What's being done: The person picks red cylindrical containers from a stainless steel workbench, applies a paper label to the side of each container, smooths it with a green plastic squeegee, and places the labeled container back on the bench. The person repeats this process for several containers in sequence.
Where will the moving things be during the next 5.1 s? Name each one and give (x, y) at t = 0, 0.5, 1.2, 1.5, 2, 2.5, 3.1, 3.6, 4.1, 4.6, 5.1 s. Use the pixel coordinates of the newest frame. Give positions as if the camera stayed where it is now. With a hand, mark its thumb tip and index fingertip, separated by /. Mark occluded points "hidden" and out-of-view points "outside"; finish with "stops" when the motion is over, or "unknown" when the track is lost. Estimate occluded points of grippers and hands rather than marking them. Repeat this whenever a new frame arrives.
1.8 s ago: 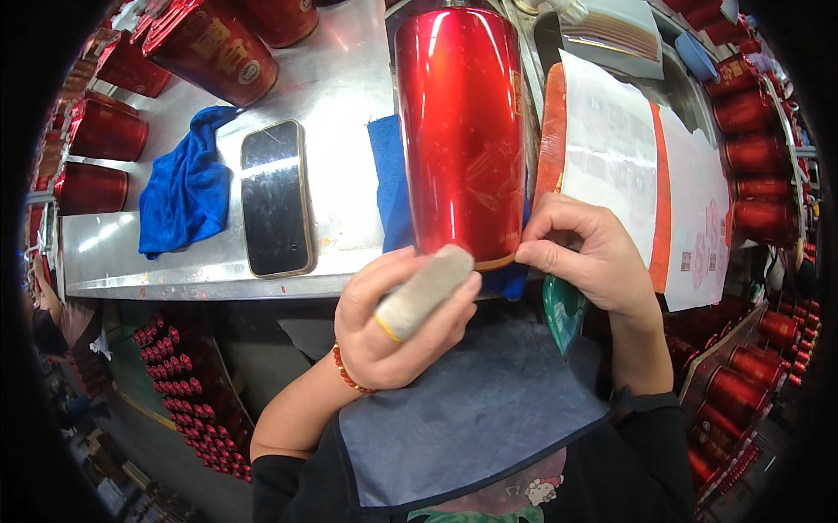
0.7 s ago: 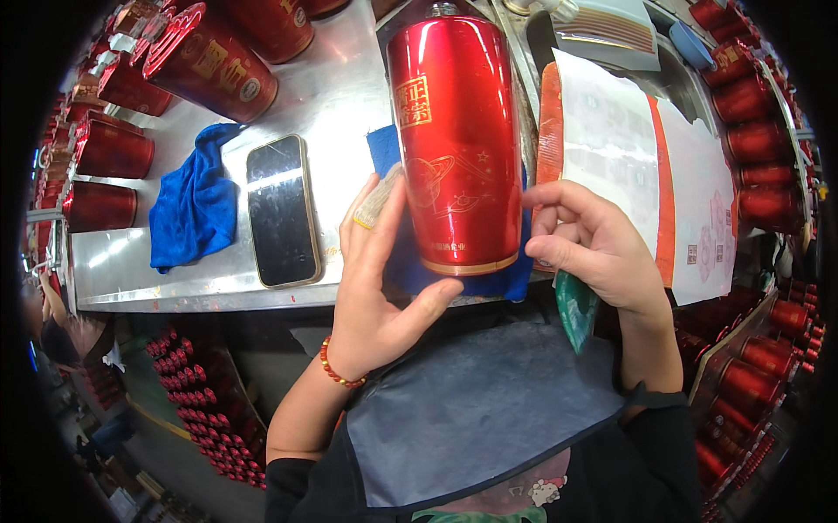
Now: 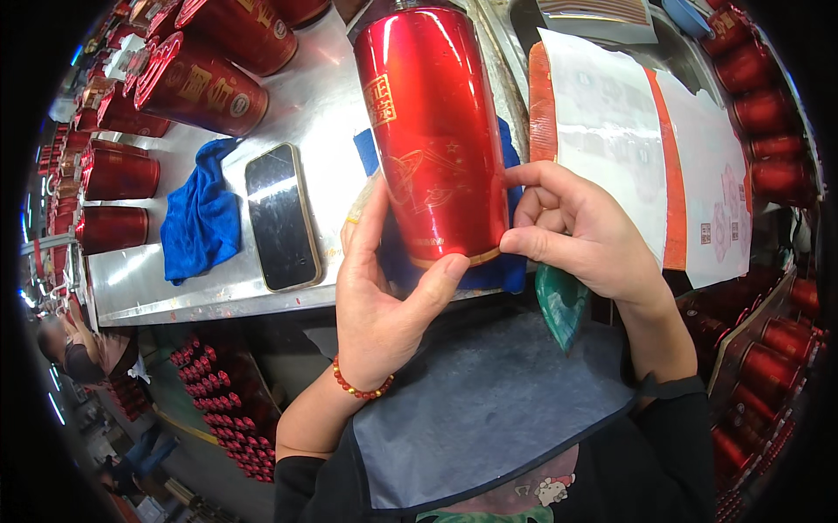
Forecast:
green plastic squeegee: (562, 305) (560, 304) (552, 315) (554, 315) (567, 308) (538, 97) (512, 127) (496, 149) (517, 130) (535, 111) (540, 115)
right hand: (504, 240)/(498, 189) (499, 239)/(496, 192) (484, 257)/(495, 189) (485, 258)/(498, 189) (498, 253)/(502, 190) (437, 53)/(438, 82) (395, 104)/(425, 72) (391, 119)/(439, 65) (405, 97)/(440, 64) (423, 73)/(431, 72) (444, 80)/(431, 76)

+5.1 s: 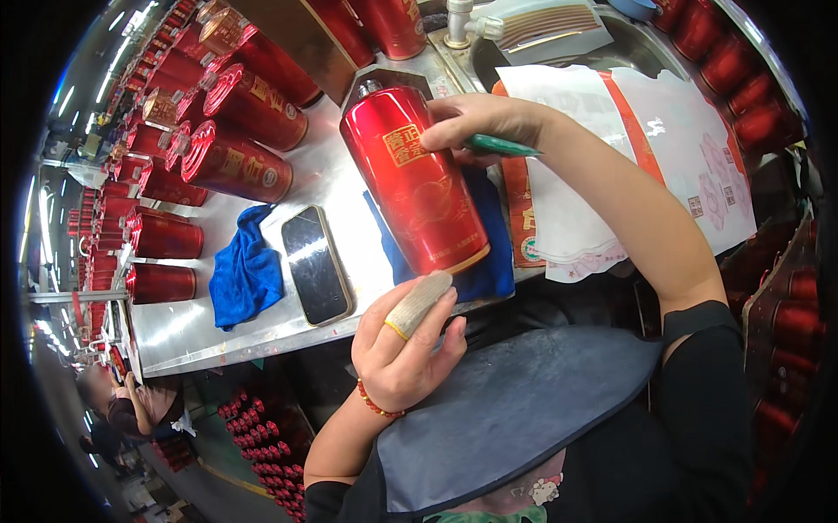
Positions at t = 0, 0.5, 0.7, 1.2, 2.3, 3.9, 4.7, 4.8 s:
red bottle with gold base band: (414, 178) (412, 182) (409, 185) (414, 182) (417, 184) (425, 177) (399, 193) (395, 203)
green plastic squeegee: (501, 146) (481, 153) (484, 154) (499, 139) (498, 166) (540, 128) (450, 137) (454, 125)
left hand: (450, 316)/(450, 291) (446, 317)/(447, 291) (447, 318)/(448, 293) (454, 318)/(453, 292) (447, 306)/(449, 292) (455, 290)/(426, 258) (451, 278)/(358, 195) (383, 294)/(347, 188)
right hand: (413, 141)/(413, 136) (387, 155)/(401, 136) (381, 164)/(418, 119) (397, 138)/(412, 129) (391, 155)/(405, 131) (442, 97)/(451, 118) (367, 91)/(398, 119) (375, 102)/(404, 123)

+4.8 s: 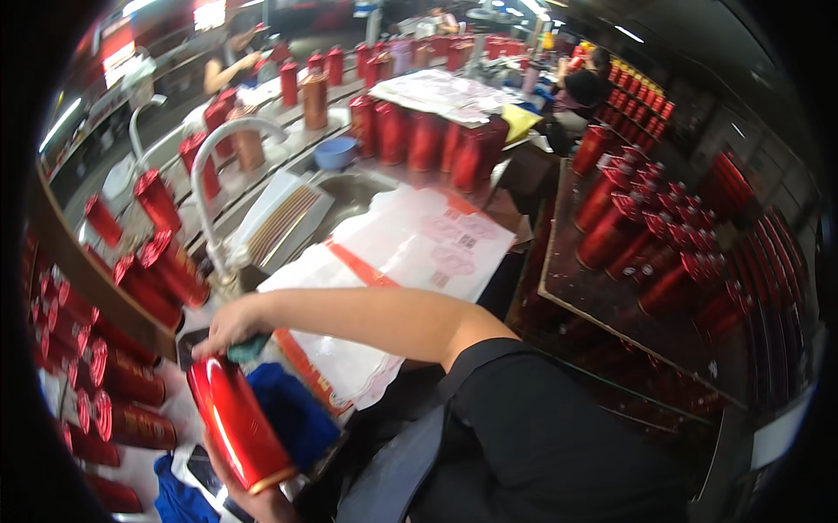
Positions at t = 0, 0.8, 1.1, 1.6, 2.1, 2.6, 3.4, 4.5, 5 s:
red bottle with gold base band: (238, 421) (724, 159) (737, 236) (714, 272) hidden hidden hidden hidden hidden
green plastic squeegee: (246, 349) (740, 175) (741, 227) (717, 257) (595, 215) (189, 174) (170, 179) hidden hidden
left hand: (260, 478)/(205, 423) (378, 480)/(319, 374) (342, 440)/(304, 367) (332, 393)/(296, 339) (317, 462)/(307, 426) (256, 513)/(238, 498) (170, 522)/(141, 512) unknown
right hand: (191, 357)/(217, 361) (749, 138)/(757, 147) (755, 205)/(757, 209) (722, 243)/(730, 248) unknown

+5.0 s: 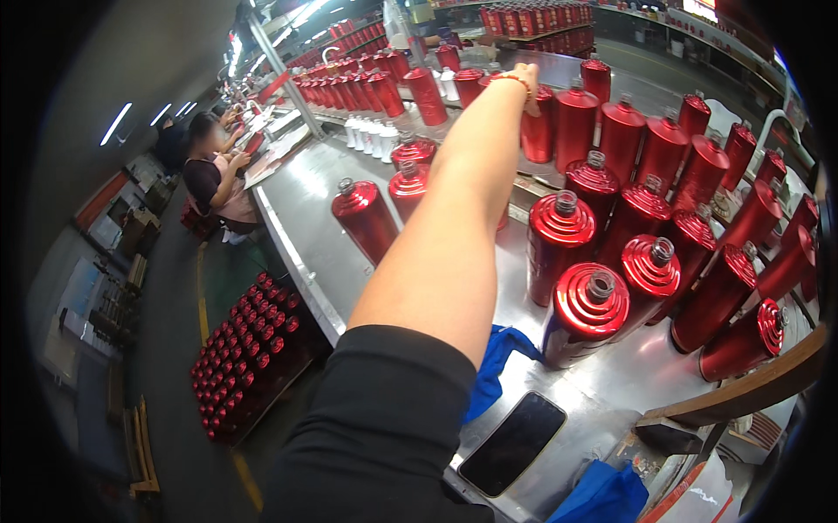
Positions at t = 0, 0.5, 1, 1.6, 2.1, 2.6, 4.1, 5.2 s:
green plastic squeegee: hidden hidden hidden outside outside outside (705, 522) hidden
red cylindrical bottle: (538, 128) (573, 116) hidden (600, 503) (597, 497) (615, 491) (588, 464) (597, 463)
white backing paper sheet: (694, 503) (694, 503) (694, 503) (694, 503) (694, 503) (694, 503) (658, 521) hidden
left hand: (540, 120)/(530, 74) (585, 114)/(554, 61) (708, 455)/(723, 199) (662, 475)/(654, 429) (662, 462)/(658, 420) (675, 462)/(666, 404) outside/(587, 467) outside/(588, 460)

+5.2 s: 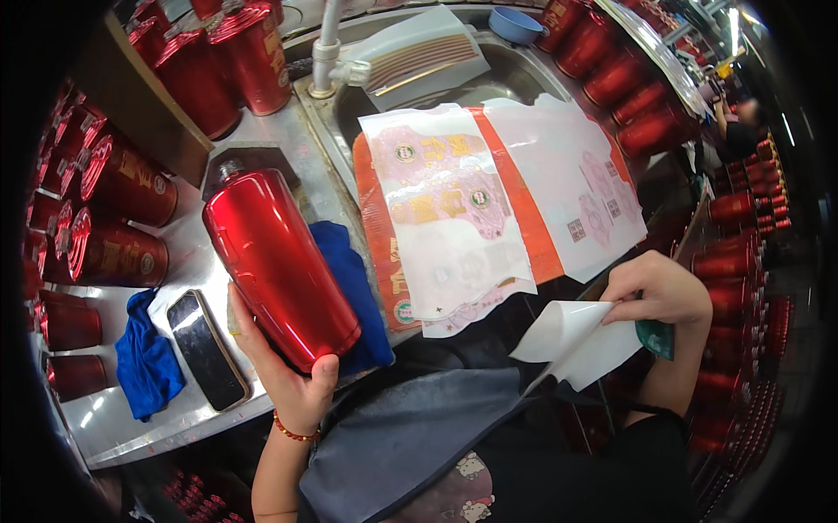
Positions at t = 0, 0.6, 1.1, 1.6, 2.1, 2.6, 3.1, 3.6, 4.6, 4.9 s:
green plastic squeegee: (656, 337) (572, 361) (520, 145) (487, 98) (525, 362) (366, 254) (353, 226) (354, 207) (427, 333) (427, 331)
decal label with gold characters: (432, 150) (432, 150) (437, 147) (414, 125) (157, 414) (228, 322) (263, 266) (278, 249) (288, 253) (285, 252)
left hand: (339, 358)/(231, 288) (338, 356)/(229, 284) (369, 350)/(240, 279) (364, 342)/(235, 273) (357, 334)/(240, 263) (354, 337)/(237, 266) (327, 315)/(240, 253) (316, 315)/(245, 250) (321, 329)/(246, 253) (237, 238)/(222, 208)
right hand: (601, 327)/(598, 311) (537, 339)/(539, 320) (466, 142)/(464, 101) (445, 73)/(442, 71) (484, 305)/(433, 287) (289, 223)/(266, 222) (276, 193)/(262, 192) (276, 171)/(256, 144) (343, 319)/(330, 221) (332, 302)/(330, 222)

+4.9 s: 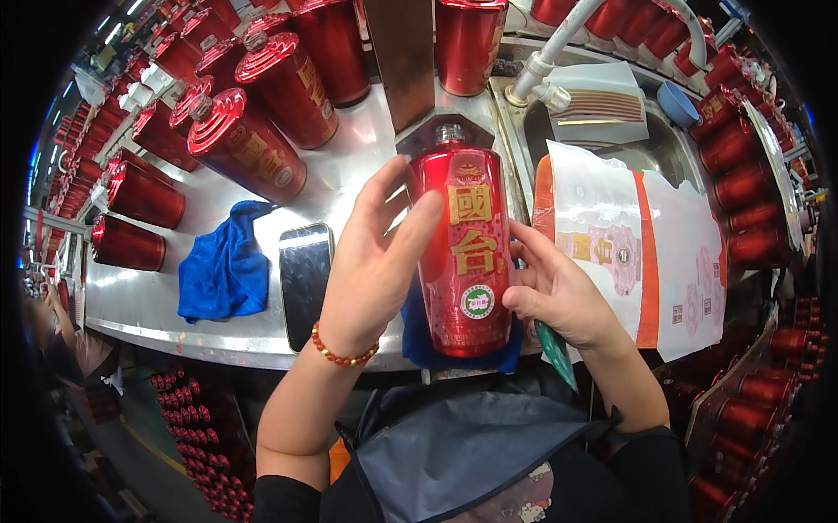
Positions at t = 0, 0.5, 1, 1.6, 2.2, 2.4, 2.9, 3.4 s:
green plastic squeegee: (555, 353) (546, 354) (545, 353) (557, 353) (555, 347) (546, 347) (540, 349) (555, 316)
decal label with gold characters: (473, 235) (468, 237) (467, 236) (469, 234) (465, 234) (466, 233) (459, 238) (455, 234)
left hand: (433, 202)/(402, 163) (458, 165)/(432, 148) (458, 163)/(434, 146) (413, 267)/(403, 216) (402, 237)/(407, 195) (442, 168)/(424, 153) (455, 162)/(433, 151) (393, 191)/(415, 177)
right hand: (493, 298)/(495, 223) (486, 295)/(489, 222) (487, 295)/(488, 223) (499, 299)/(496, 228) (501, 286)/(491, 228) (492, 283)/(484, 227) (486, 285)/(480, 227) (502, 241)/(482, 219)

